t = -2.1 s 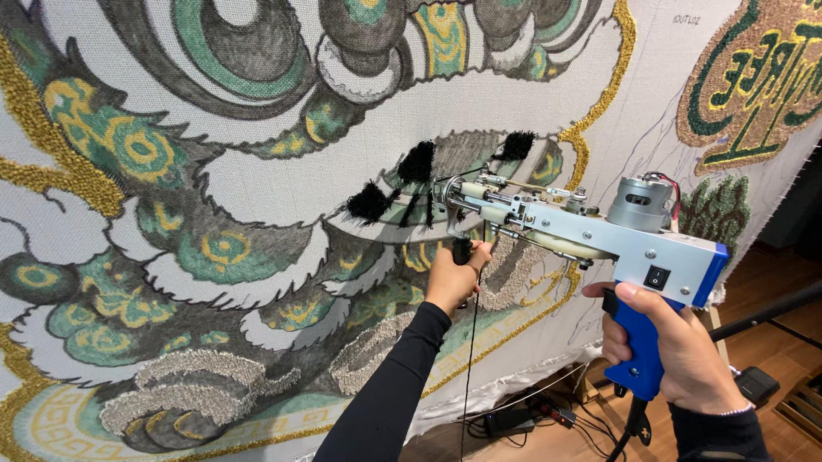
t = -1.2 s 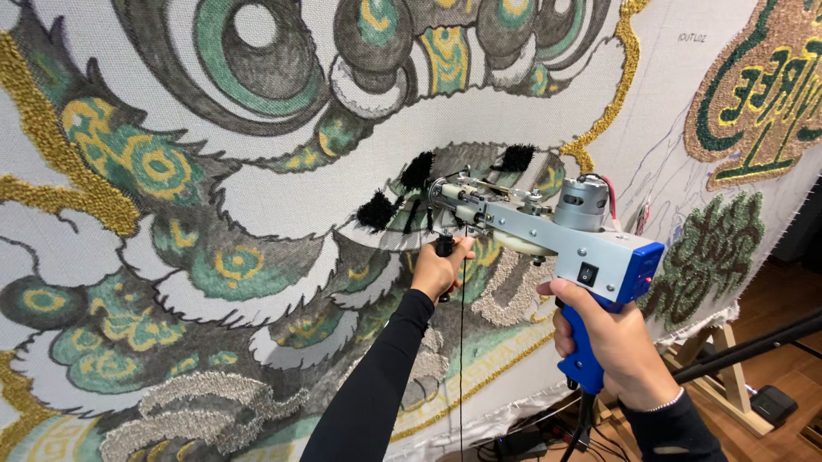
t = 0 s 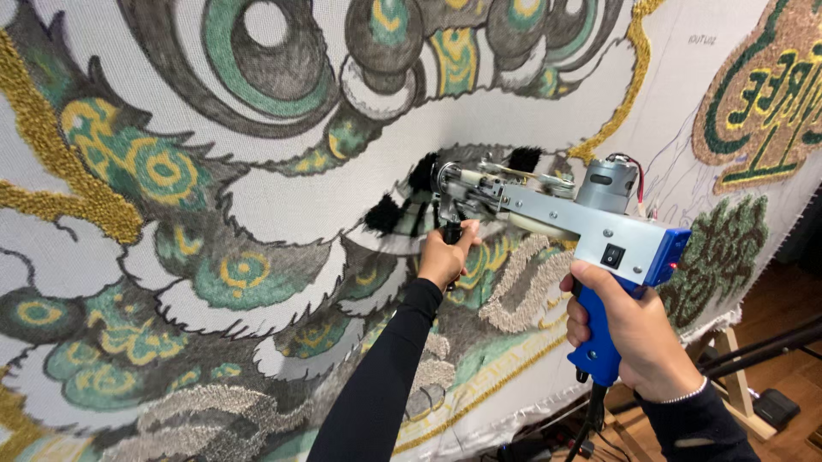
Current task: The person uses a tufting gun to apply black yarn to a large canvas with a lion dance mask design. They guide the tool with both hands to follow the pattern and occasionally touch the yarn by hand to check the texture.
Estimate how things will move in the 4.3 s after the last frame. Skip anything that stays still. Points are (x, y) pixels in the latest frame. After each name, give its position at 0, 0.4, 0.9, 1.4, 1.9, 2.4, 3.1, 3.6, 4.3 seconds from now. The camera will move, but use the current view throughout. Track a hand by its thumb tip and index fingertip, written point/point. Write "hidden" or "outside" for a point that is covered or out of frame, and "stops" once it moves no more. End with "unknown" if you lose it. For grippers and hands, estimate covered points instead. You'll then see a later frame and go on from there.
blue and silver tufting gun: (578, 222) (590, 215) (611, 210) (638, 210) (758, 238) (728, 265) (697, 261) (649, 248) (615, 235)
black yarn strand: hidden (477, 325) (492, 329) (507, 334) (558, 355) (556, 381) (546, 378) (520, 366) hidden
left hand: (475, 225)/(474, 231) (480, 223)/(477, 230) (491, 214)/(488, 218) (512, 224)/(508, 216) (572, 246)/(568, 248) (567, 274)/(569, 274) (550, 276)/(554, 287) (527, 259)/(520, 259) (502, 243)/(503, 239)
right hand: (579, 269)/(571, 288) (595, 264)/(582, 284) (616, 260)/(602, 283) (653, 264)/(614, 276) (809, 308)/(724, 311) (783, 338)/(720, 337) (744, 326)/(691, 331) (685, 307)/(649, 315) (629, 286)/(615, 305)

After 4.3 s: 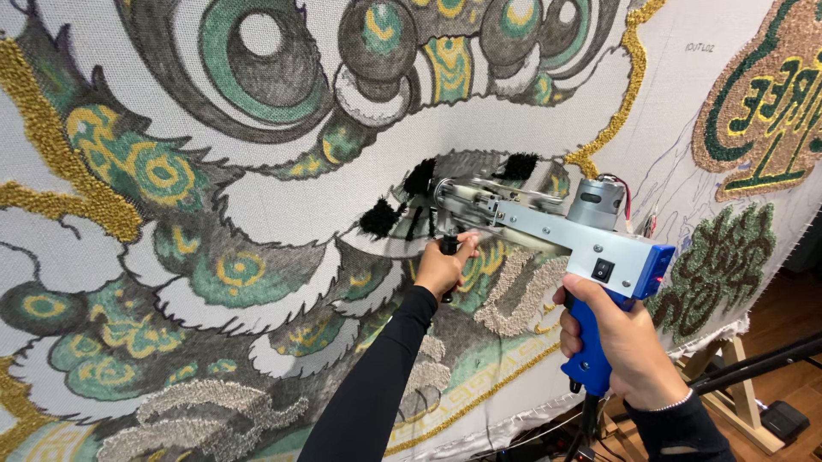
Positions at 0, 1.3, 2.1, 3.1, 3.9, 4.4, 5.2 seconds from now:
blue and silver tufting gun: (573, 235) (582, 211) (594, 203) (734, 234) (659, 260) (645, 257) (573, 247)
black yarn strand: hidden (521, 326) (541, 324) (567, 344) (511, 363) (506, 361) (477, 347)
left hand: (474, 241)/(478, 237) (475, 217)/(474, 217) (472, 212)/(469, 213) (567, 241)/(572, 243) (527, 276)/(532, 281) (518, 277)/(523, 281) (483, 245)/(484, 249)
right hand: (571, 281)/(562, 299) (581, 256)/(571, 278) (592, 248)/(570, 274) (772, 305)/(704, 304) (689, 322)/(646, 323) (670, 308)/(631, 310) (573, 295)/(568, 309)

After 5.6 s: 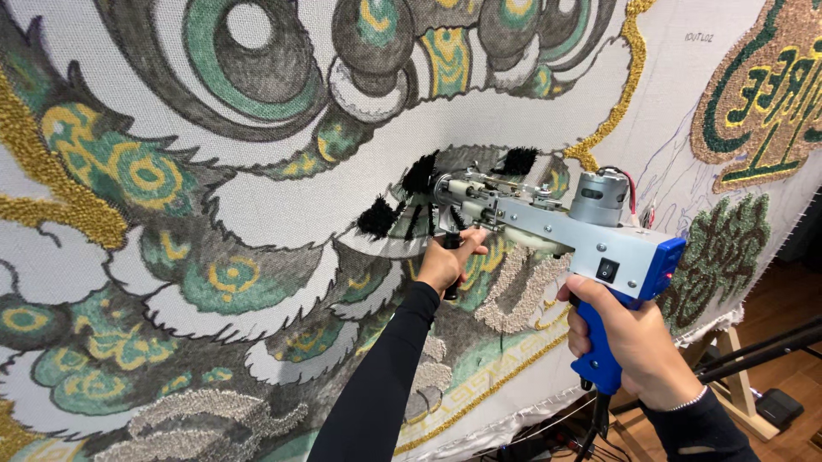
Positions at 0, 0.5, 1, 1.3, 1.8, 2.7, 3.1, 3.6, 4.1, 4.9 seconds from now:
blue and silver tufting gun: (577, 236) (577, 227) (580, 214) (585, 208) (587, 203) (624, 206) (698, 235) (726, 253) (666, 241) (630, 434)
black yarn strand: (489, 346) (507, 348) (516, 341) (520, 341) (528, 332) (543, 314) (546, 337) (558, 367) (583, 357) (732, 413)
left hand: (482, 236)/(485, 234) (483, 230)/(485, 236) (483, 223)/(486, 223) (485, 215)/(487, 214) (484, 211)/(487, 211) (501, 215)/(506, 210) (547, 239)/(553, 237) (559, 261)/(566, 263) (514, 264)/(522, 268) (508, 376)/(499, 376)
right hand: (574, 282)/(567, 300) (577, 275)/(570, 294) (581, 262)/(576, 283) (586, 256)/(578, 275) (589, 251)/(583, 272) (636, 259)/(599, 265) (727, 293)/(671, 294) (762, 341)/(646, 301) outside outside/(802, 201)

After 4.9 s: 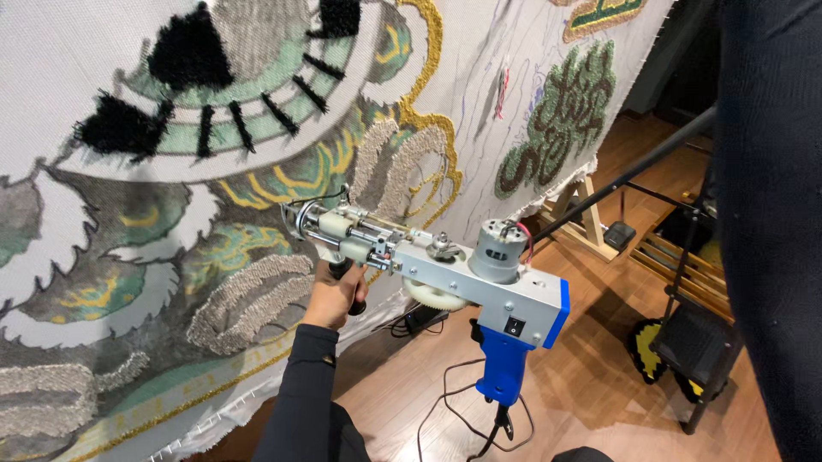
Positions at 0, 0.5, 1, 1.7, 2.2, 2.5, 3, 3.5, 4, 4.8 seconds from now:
blue and silver tufting gun: (473, 290) (454, 267) (480, 272) (489, 186) (557, 145) (542, 156) (510, 160) (505, 147) (473, 110) (464, 111)
black yarn strand: (529, 257) (542, 134) (544, 126) (416, 270) (444, 262) (425, 268) (370, 303) (370, 294) (366, 272) (361, 268)
left hand: (364, 265)/(356, 266) (341, 264)/(338, 265) (365, 263)/(366, 267) (381, 224)/(384, 226) (425, 176)/(427, 180) (411, 182)/(414, 187) (375, 201)/(376, 208) (370, 183)/(364, 173) (358, 151)/(351, 146) (350, 148)/(340, 142)
right hand: (608, 8)/(593, 29) (532, 124)/(535, 129) (542, 129)/(532, 142) (575, 179)/(527, 185) (582, 176)/(549, 200) (565, 185)/(535, 215) (532, 195)/(510, 222) (525, 194)/(503, 217) (493, 170)/(494, 189) (479, 168)/(473, 189)

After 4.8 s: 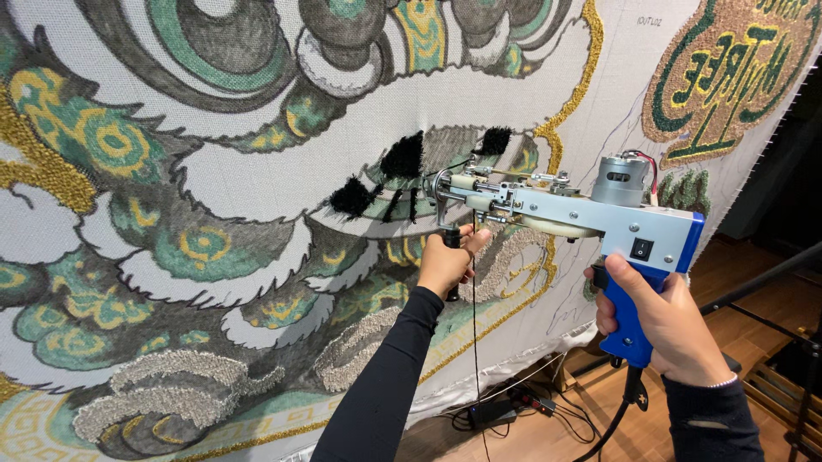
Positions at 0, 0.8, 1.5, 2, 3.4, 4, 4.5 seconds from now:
blue and silver tufting gun: (592, 217) (542, 210) (533, 207) (531, 195) (537, 171) (578, 177) (649, 202)
black yarn strand: (475, 334) (458, 319) (459, 320) hidden (485, 321) (485, 292) (517, 308)
left hand: (486, 233)/(471, 227) (459, 218)/(456, 217) (453, 210)/(450, 211) (451, 202)/(449, 201) (452, 180)/(445, 189) (471, 188)/(472, 188) (517, 210)/(523, 210)
right hand: (612, 260)/(600, 278) (544, 252)/(539, 261) (530, 243)/(524, 259) (526, 234)/(523, 252) (530, 209)/(525, 230) (584, 221)/(560, 233) (669, 255)/(627, 263)

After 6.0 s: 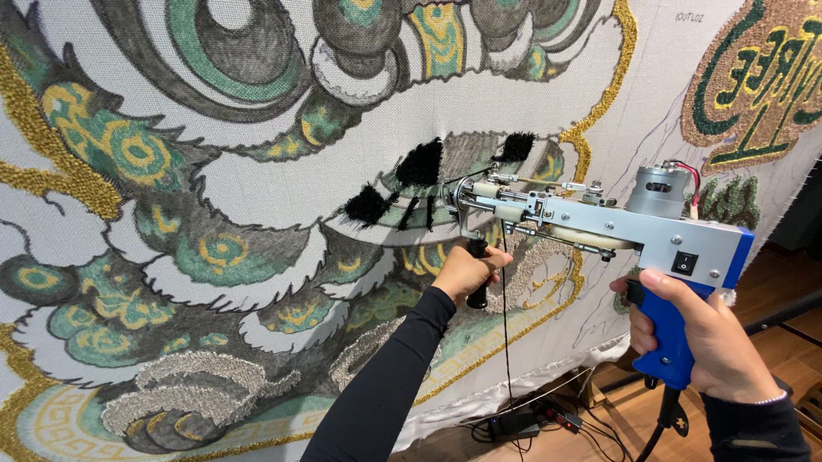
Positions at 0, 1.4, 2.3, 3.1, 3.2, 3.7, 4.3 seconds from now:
blue and silver tufting gun: (628, 228) (549, 228) (552, 209) (557, 191) (559, 192) (575, 190) (677, 210)
black yarn strand: (506, 336) (488, 322) (502, 301) (473, 316) (480, 313) (517, 301) (536, 320)
left hand: (508, 258)/(506, 262) (466, 229)/(467, 227) (464, 213)/(463, 210) (464, 201)/(463, 198) (464, 198)/(464, 197) (477, 197)/(475, 193) (533, 220)/(535, 226)
right hand: (647, 275)/(618, 290) (541, 269)/(537, 283) (542, 249)/(538, 267) (547, 233)/(541, 248) (549, 231)/(543, 243) (568, 235)/(550, 249) (694, 266)/(644, 269)

